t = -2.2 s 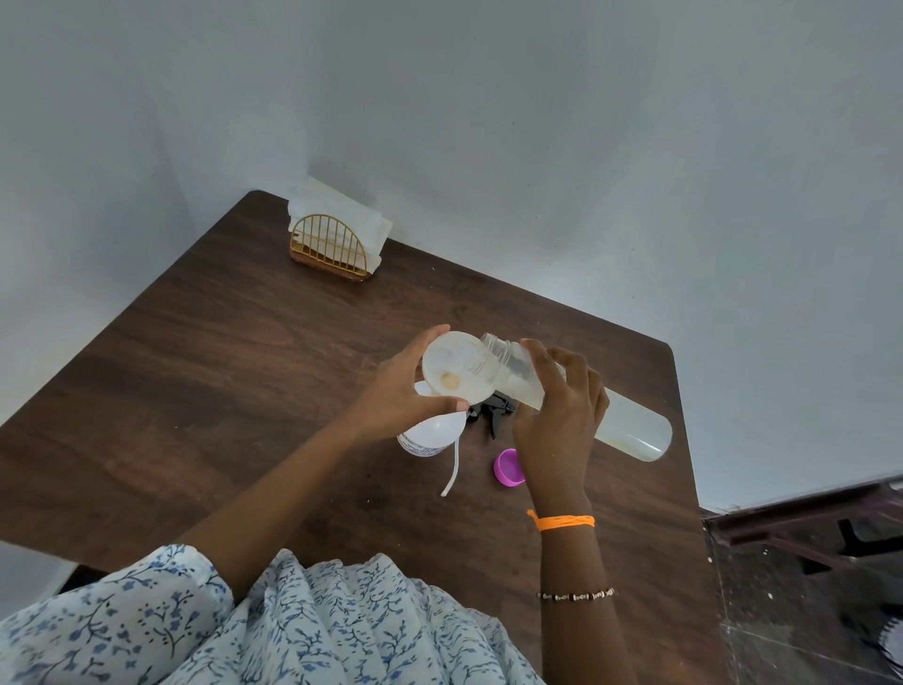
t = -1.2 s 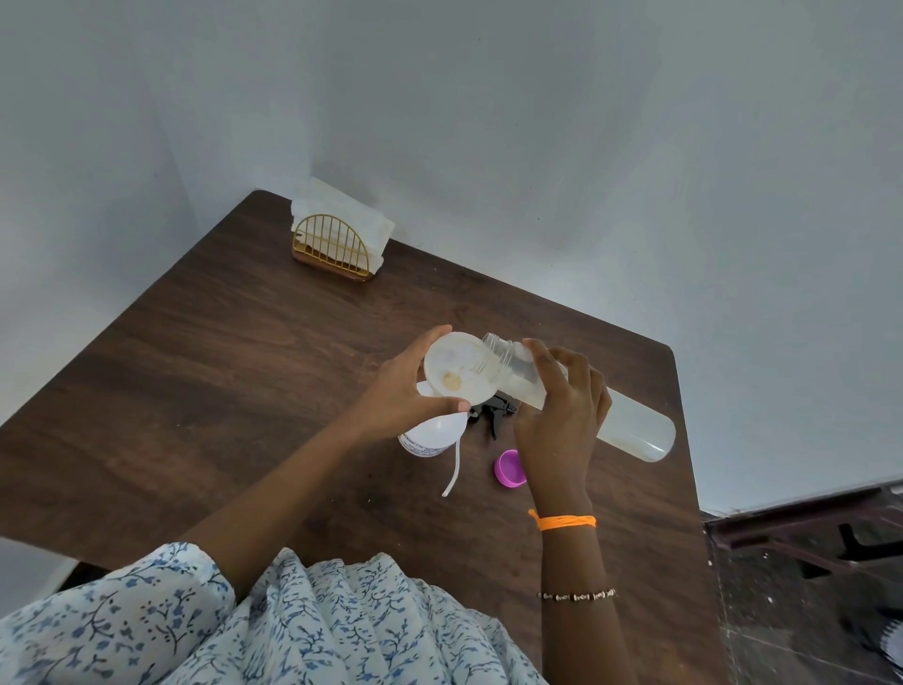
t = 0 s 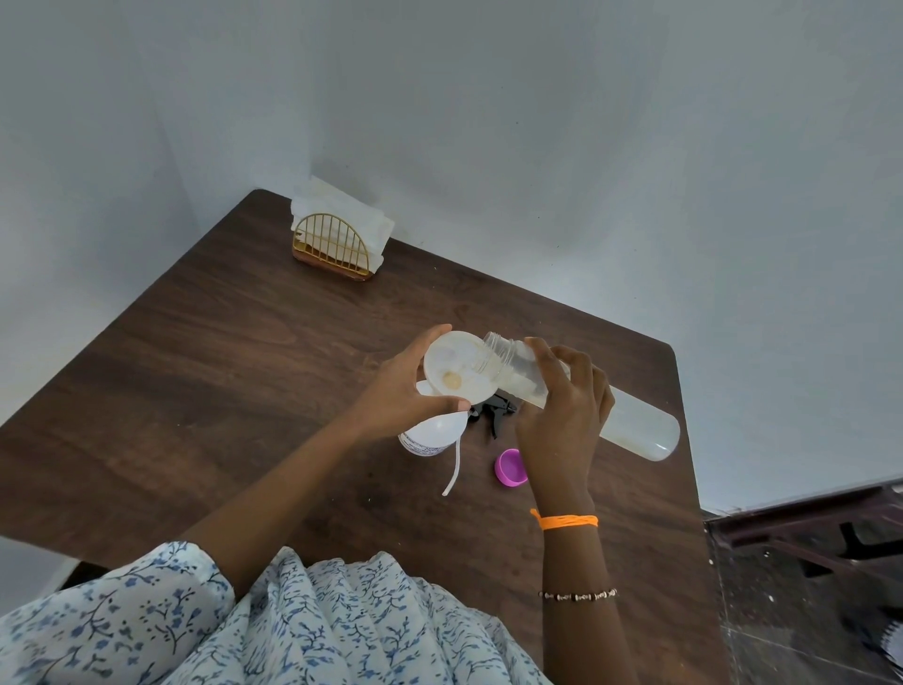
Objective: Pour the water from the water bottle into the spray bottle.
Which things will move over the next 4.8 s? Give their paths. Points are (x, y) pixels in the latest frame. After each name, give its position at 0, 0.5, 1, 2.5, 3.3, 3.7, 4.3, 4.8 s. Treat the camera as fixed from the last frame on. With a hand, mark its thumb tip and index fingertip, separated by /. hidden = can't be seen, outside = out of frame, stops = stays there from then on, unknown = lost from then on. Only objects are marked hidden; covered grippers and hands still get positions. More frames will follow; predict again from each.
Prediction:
clear water bottle: (581, 397) (581, 397) (581, 398) (583, 398) (584, 397) (585, 396) (573, 397) (551, 366)
right hand: (532, 405)/(532, 342) (533, 402)/(532, 341) (533, 406)/(531, 343) (533, 407)/(531, 344) (535, 406)/(530, 343) (535, 407)/(531, 343) (530, 397)/(540, 338) (517, 380)/(561, 330)

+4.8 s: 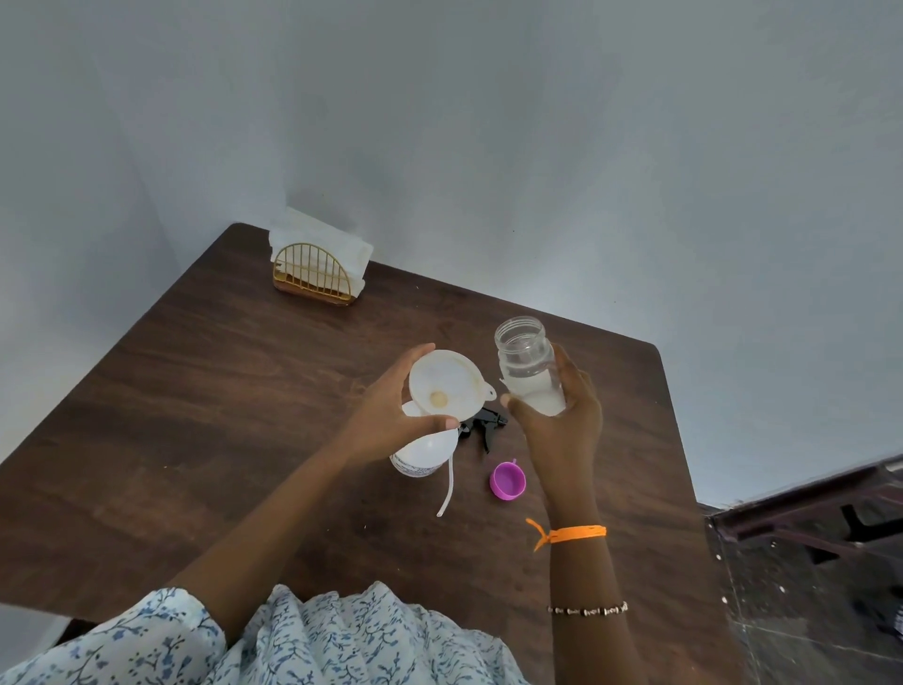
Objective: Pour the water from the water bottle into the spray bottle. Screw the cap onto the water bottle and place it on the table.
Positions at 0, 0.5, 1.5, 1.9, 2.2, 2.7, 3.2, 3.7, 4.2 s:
clear water bottle: (532, 379) (538, 333) (530, 227) (527, 248) (523, 253) (518, 247) (539, 182) (551, 157) (537, 142)
purple bottle cap: (508, 480) (508, 480) (508, 480) (508, 480) (504, 467) (587, 264) outside outside outside
left hand: (460, 419)/(433, 343) (468, 417)/(436, 336) (516, 311)/(494, 259) (517, 330)/(496, 284) (515, 332)/(488, 281) (514, 323)/(487, 274) (533, 262)/(505, 203) (531, 218)/(522, 135) (531, 212)/(505, 124)
right hand: (501, 395)/(539, 342) (503, 337)/(545, 285) (577, 218)/(548, 218) (494, 455)/(507, 448) (488, 471)/(504, 456) (585, 261)/(589, 260) outside outside outside

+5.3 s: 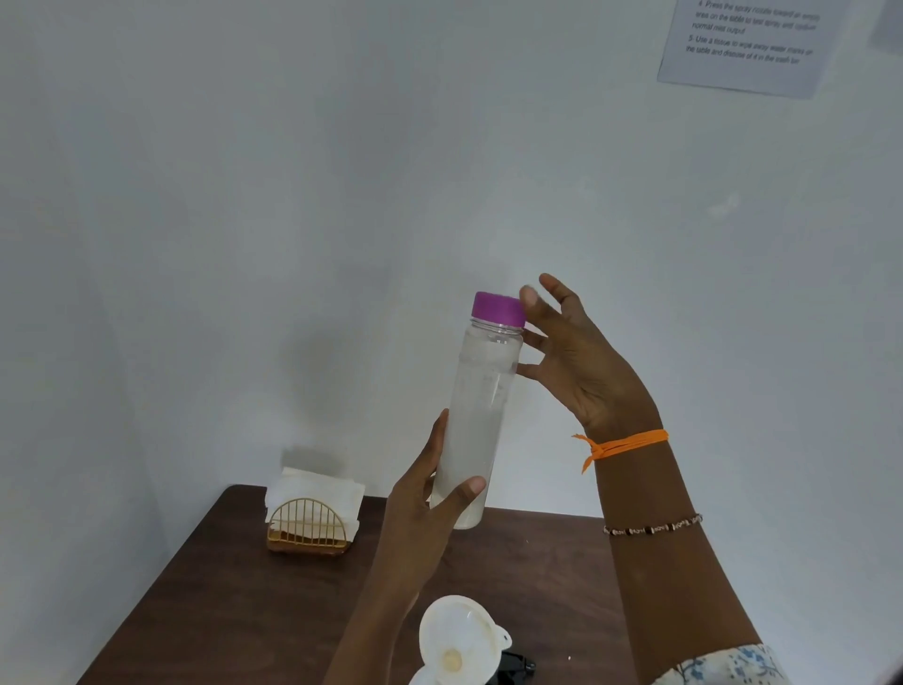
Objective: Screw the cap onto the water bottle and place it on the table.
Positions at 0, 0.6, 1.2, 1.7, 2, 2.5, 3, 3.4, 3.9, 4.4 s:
clear water bottle: (477, 418) (472, 417) (485, 421) (509, 456) (508, 456) (501, 455) (470, 452) (447, 474) (408, 494) (397, 491)
purple bottle cap: (498, 309) (492, 310) (513, 316) (535, 345) (526, 344) (521, 349) (488, 361) (463, 413) (412, 451) (399, 451)
left hand: (486, 470)/(450, 414) (482, 466)/(443, 413) (494, 470)/(458, 413) (511, 509)/(495, 442) (515, 512)/(489, 446) (510, 506)/(484, 451) (472, 496)/(451, 441) (418, 532)/(421, 509) (393, 535)/(392, 519) (387, 536)/(387, 518)
right hand: (519, 295)/(528, 277) (550, 288)/(528, 288) (540, 303)/(525, 298) (516, 330)/(503, 316) (505, 333)/(498, 318) (496, 333)/(505, 317) (449, 445)/(466, 420) (431, 483)/(445, 454) (396, 510)/(409, 485) (385, 507)/(400, 483)

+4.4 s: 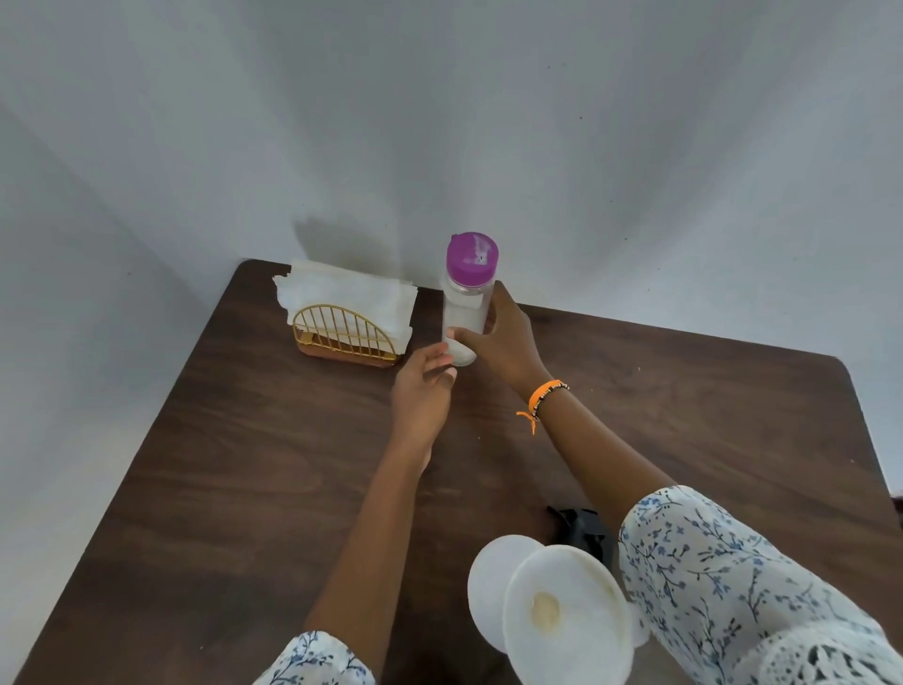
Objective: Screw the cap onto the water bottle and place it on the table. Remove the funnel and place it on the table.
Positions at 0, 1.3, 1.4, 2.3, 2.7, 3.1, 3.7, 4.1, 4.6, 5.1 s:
white plastic funnel: (566, 619) (559, 615) (561, 616) (612, 613) (631, 621) (646, 613) (561, 402) (533, 351) (551, 359) (551, 359)
left hand: (450, 371)/(450, 345) (515, 633)/(542, 574) (544, 658)/(558, 599) (539, 622)/(546, 588) (536, 625)/(543, 578) (533, 625)/(544, 580) (496, 449)/(499, 418) (504, 395)/(500, 362) (503, 413)/(505, 383) (480, 577)/(525, 543)
right hand: (447, 330)/(469, 293) (606, 599)/(588, 577) (612, 599)/(592, 575) (660, 608)/(635, 575) (672, 615)/(654, 583) (677, 613)/(659, 596) (601, 412)/(598, 393) (566, 359)/(560, 344) (570, 379)/(582, 359) (575, 529)/(595, 541)

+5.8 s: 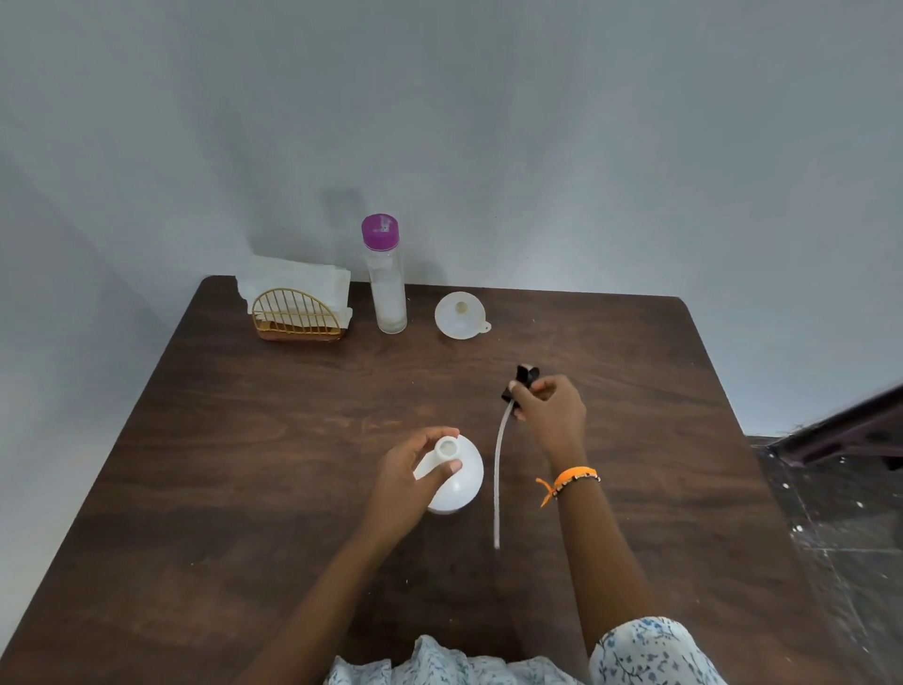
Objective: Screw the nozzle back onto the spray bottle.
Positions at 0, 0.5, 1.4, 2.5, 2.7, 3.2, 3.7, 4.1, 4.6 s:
black spray nozzle with tube: (522, 383) (560, 285) (469, 390) (462, 422) stops
left hand: (460, 462)/(459, 438) (460, 458)/(453, 433) (461, 464)/(451, 435) (445, 467)/(452, 442) (444, 462)/(449, 446) (444, 464)/(450, 442) (448, 463)/(452, 441) (452, 463)/(448, 445) (449, 482)/(453, 441)
right hand: (511, 382)/(528, 390) (554, 318)/(580, 305) (455, 424)/(479, 397) (428, 459)/(451, 446) (412, 451)/(449, 446) (434, 461)/(448, 442) (428, 461)/(448, 444) (441, 464)/(436, 437) (440, 462)/(447, 438)

